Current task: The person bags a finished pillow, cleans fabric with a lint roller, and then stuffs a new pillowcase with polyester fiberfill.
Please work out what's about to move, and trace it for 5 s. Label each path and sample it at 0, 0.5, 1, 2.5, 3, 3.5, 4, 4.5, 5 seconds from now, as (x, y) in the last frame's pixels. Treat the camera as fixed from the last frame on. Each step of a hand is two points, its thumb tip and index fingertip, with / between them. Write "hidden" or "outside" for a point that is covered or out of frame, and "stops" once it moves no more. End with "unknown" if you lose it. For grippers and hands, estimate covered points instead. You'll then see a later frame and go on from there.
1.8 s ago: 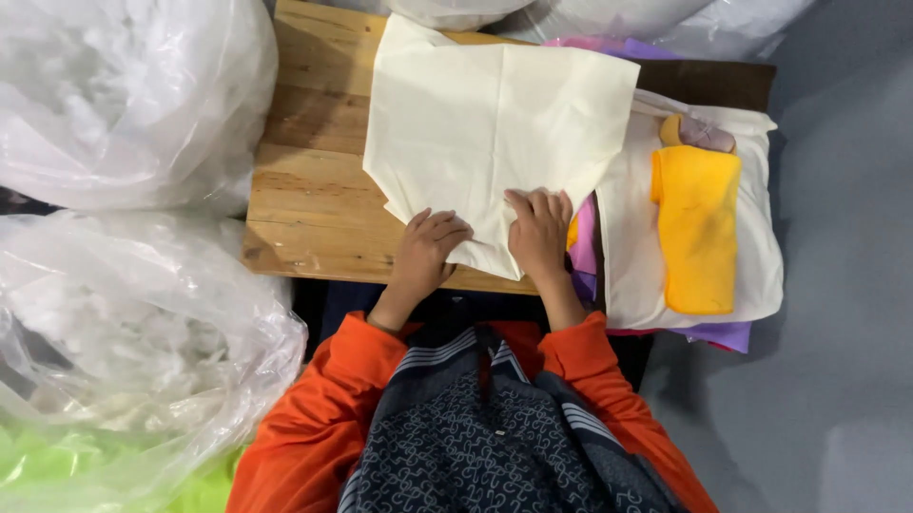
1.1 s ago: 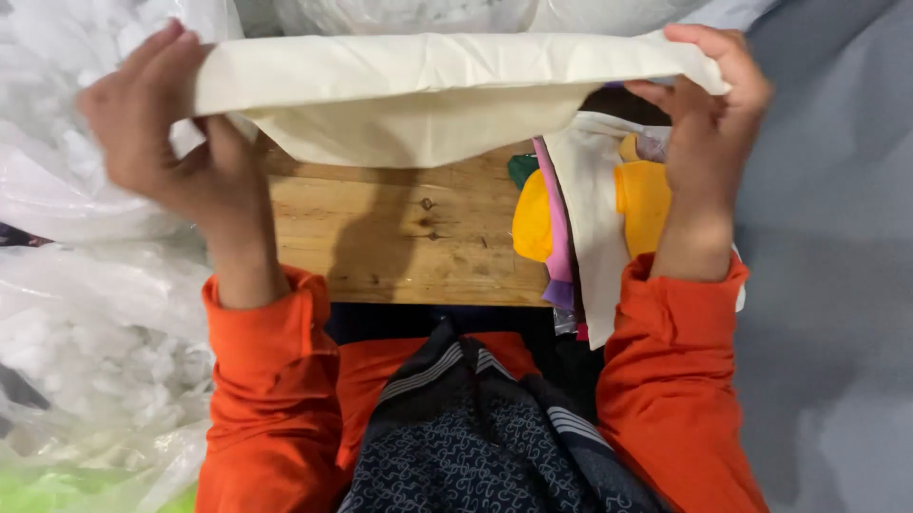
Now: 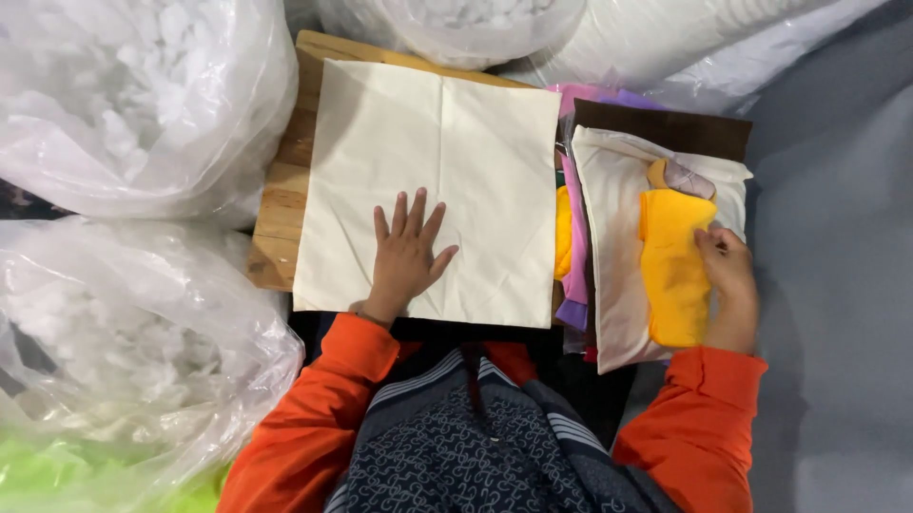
yellow-handled lint roller: (682, 180) (682, 180) (729, 167) (505, 269) (417, 76) (484, 273) (358, 96) (452, 241) (353, 235)
folded yellow cloth: (675, 266) (639, 263) stops
left hand: (456, 248)/(442, 203) (453, 244)/(439, 203) (454, 245)/(440, 205) (332, 167)/(313, 146) (293, 156)/(301, 145) (301, 159)/(295, 148) (298, 157)/(295, 152) stops
right hand: (697, 230)/(701, 245) (652, 227)/(644, 232) (728, 220)/(753, 191) (516, 300)/(520, 273) (430, 81)/(428, 73) (514, 298)/(506, 270) (374, 106)/(362, 88) (485, 267)/(481, 242) (385, 256)/(365, 238)

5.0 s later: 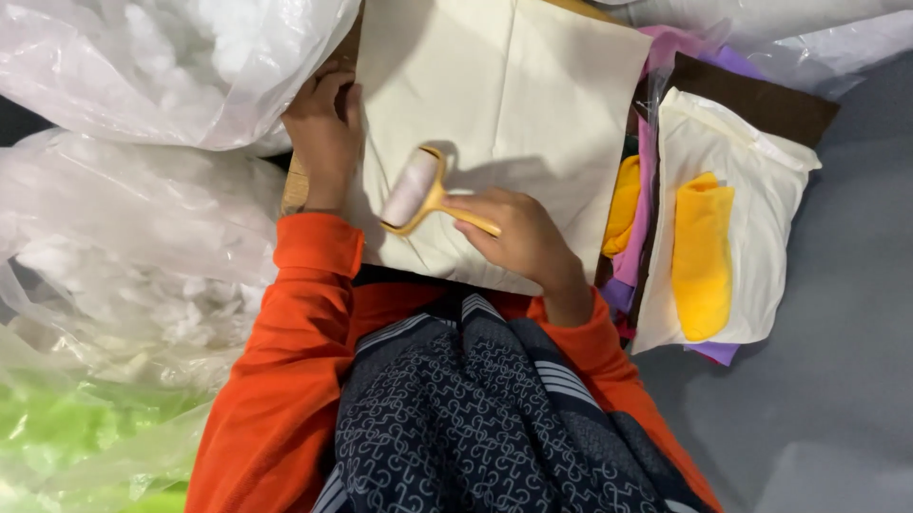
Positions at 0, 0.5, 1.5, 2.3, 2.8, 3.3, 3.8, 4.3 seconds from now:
cream pillowcase: (495, 143) (495, 143) (495, 143) (483, 140) (516, 288) (526, 144) (478, 132) (478, 132)
yellow-handled lint roller: (428, 197) (575, 279) (596, 134) (572, 230) (870, 304) outside (660, 80) (499, 94)
left hand: (350, 86)/(354, 79) (352, 82)/(356, 73) (362, 74)/(355, 70) (362, 234)/(399, 188) (309, 342)/(265, 321) outside (476, 116)/(473, 70) (408, 91)/(406, 47)
right hand: (459, 225)/(441, 202) (602, 303)/(588, 279) (607, 164)/(614, 132) (578, 287)/(603, 244) (847, 365)/(887, 337) (781, 48)/(824, 21) (678, 140)/(710, 98) (509, 114)/(511, 109)

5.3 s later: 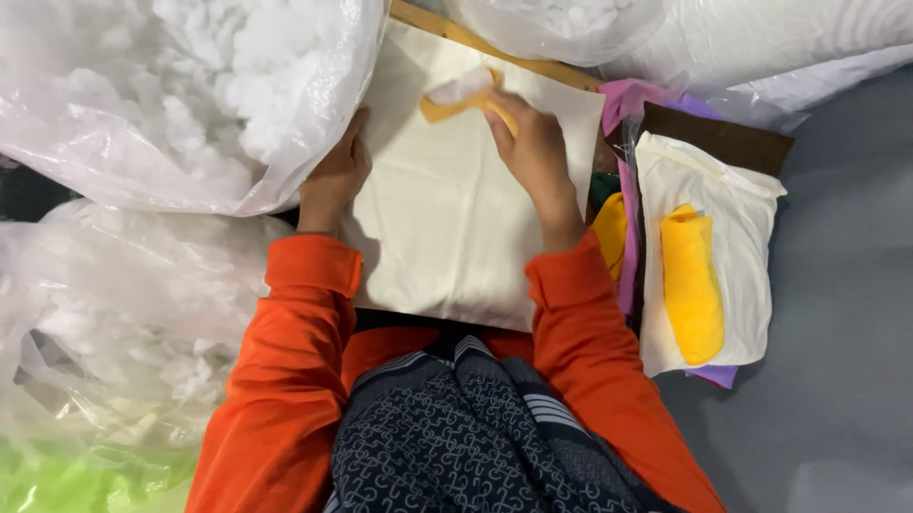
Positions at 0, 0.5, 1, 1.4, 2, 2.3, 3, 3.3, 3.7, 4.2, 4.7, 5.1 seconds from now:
yellow-handled lint roller: (472, 97) (538, 236) (476, 234) (446, 194) (562, 201) (520, 74) (571, 238) (555, 85) (577, 211) (531, 273) (437, 200) (616, 305)
right hand: (491, 116)/(488, 92) (561, 261)/(560, 234) (498, 256)/(489, 229) (469, 227)/(467, 200) (583, 216)/(580, 198) (533, 84)/(537, 71) (589, 260)/(589, 241) (565, 105)/(571, 93) (591, 233)/(591, 220) (548, 294)/(544, 268) (462, 232)/(458, 203) (646, 333)/(639, 304)

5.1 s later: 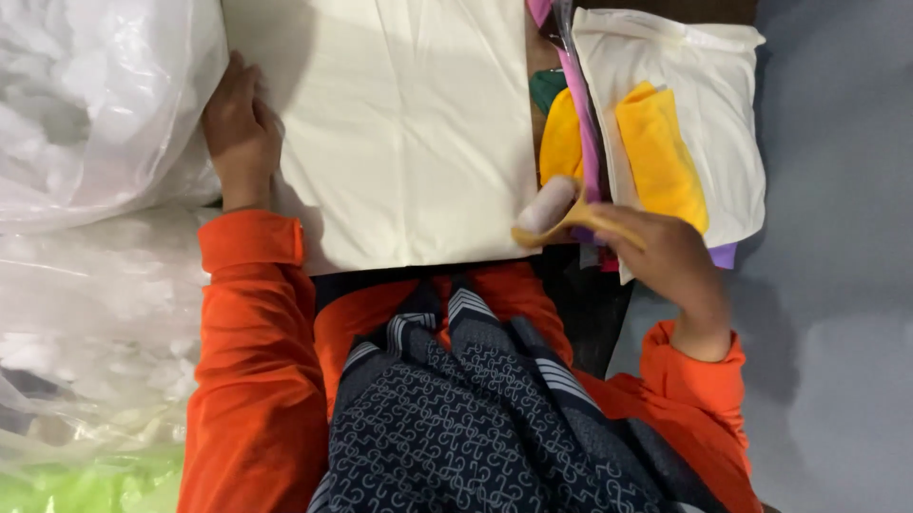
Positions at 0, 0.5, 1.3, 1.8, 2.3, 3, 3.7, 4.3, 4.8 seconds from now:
cream pillowcase: (399, 121) (399, 121) (392, 130) (393, 119) (410, 194) (433, 217) (433, 213) (445, 234) (415, 209)
yellow-handled lint roller: (565, 215) (652, 125) stops
left hand: (246, 101)/(259, 73) (454, 272)/(465, 240) (417, 257)/(414, 249) (297, 240)/(303, 214) (256, 209)/(288, 186) (246, 195)/(327, 188) (302, 221)/(293, 234) (306, 218)/(307, 192) (255, 238)/(195, 167)
right hand: (604, 237)/(591, 208) (675, 159)/(707, 143) (484, 254)/(478, 251) (560, 191)/(550, 195) (581, 169)/(543, 175) (630, 176)/(576, 144) (575, 195)/(569, 190) (581, 172)/(553, 182) (526, 247)/(560, 189)

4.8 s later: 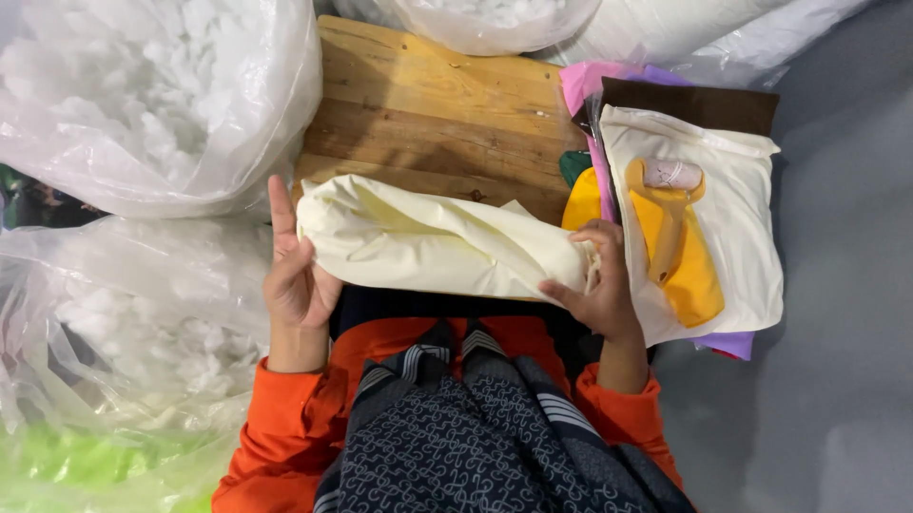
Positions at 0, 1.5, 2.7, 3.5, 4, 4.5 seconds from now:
cream pillowcase: (445, 242) (472, 266) (440, 219) (431, 225) (442, 198) (439, 199)
left hand: (307, 241)/(273, 178) (308, 234)/(353, 222) (355, 245)/(355, 220) (319, 242)/(319, 224) (345, 157)/(342, 151) (430, 228)/(430, 168)
right hand: (540, 287)/(576, 239) (631, 227)/(603, 206) (460, 240)/(445, 211) (487, 242)/(486, 222) (490, 223)/(440, 185) (478, 233)/(452, 174)

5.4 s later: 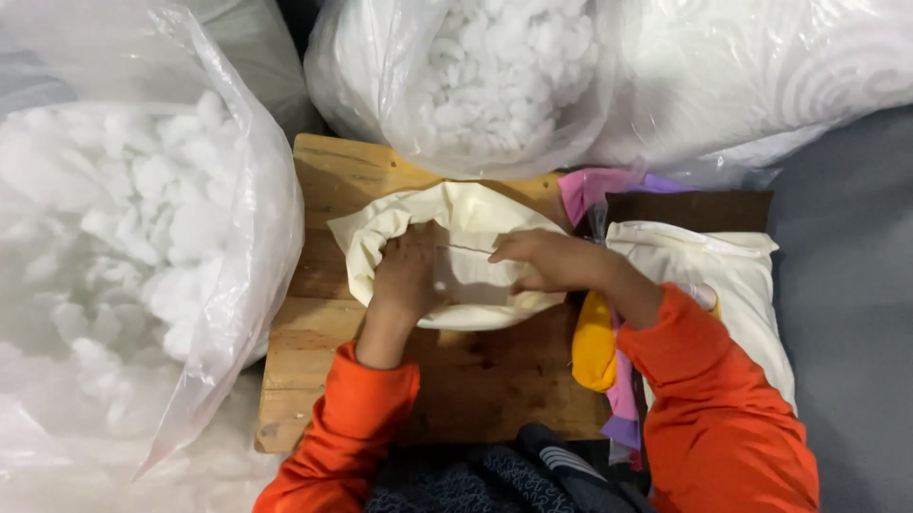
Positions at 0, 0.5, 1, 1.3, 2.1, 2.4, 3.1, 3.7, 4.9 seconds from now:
handful of white fiberfill: hidden (509, 62) (600, 87) (461, 258) (472, 258) (468, 264) (463, 272) (466, 245) (482, 250)
left hand: (454, 300)/(429, 227) (449, 233)/(444, 228) (422, 253)/(432, 258) (372, 222)/(412, 182) (486, 308)/(485, 226) (453, 267)/(454, 245) (421, 248)/(404, 261) (463, 276)/(469, 251) (467, 254)/(462, 238)
right hand: (507, 295)/(487, 263) (481, 98)/(477, 34) (576, 90)/(618, 60) (487, 283)/(479, 234) (486, 305)/(469, 256) (519, 280)/(487, 265) (501, 268)/(509, 242) (480, 280)/(473, 263) (510, 256)/(497, 248)

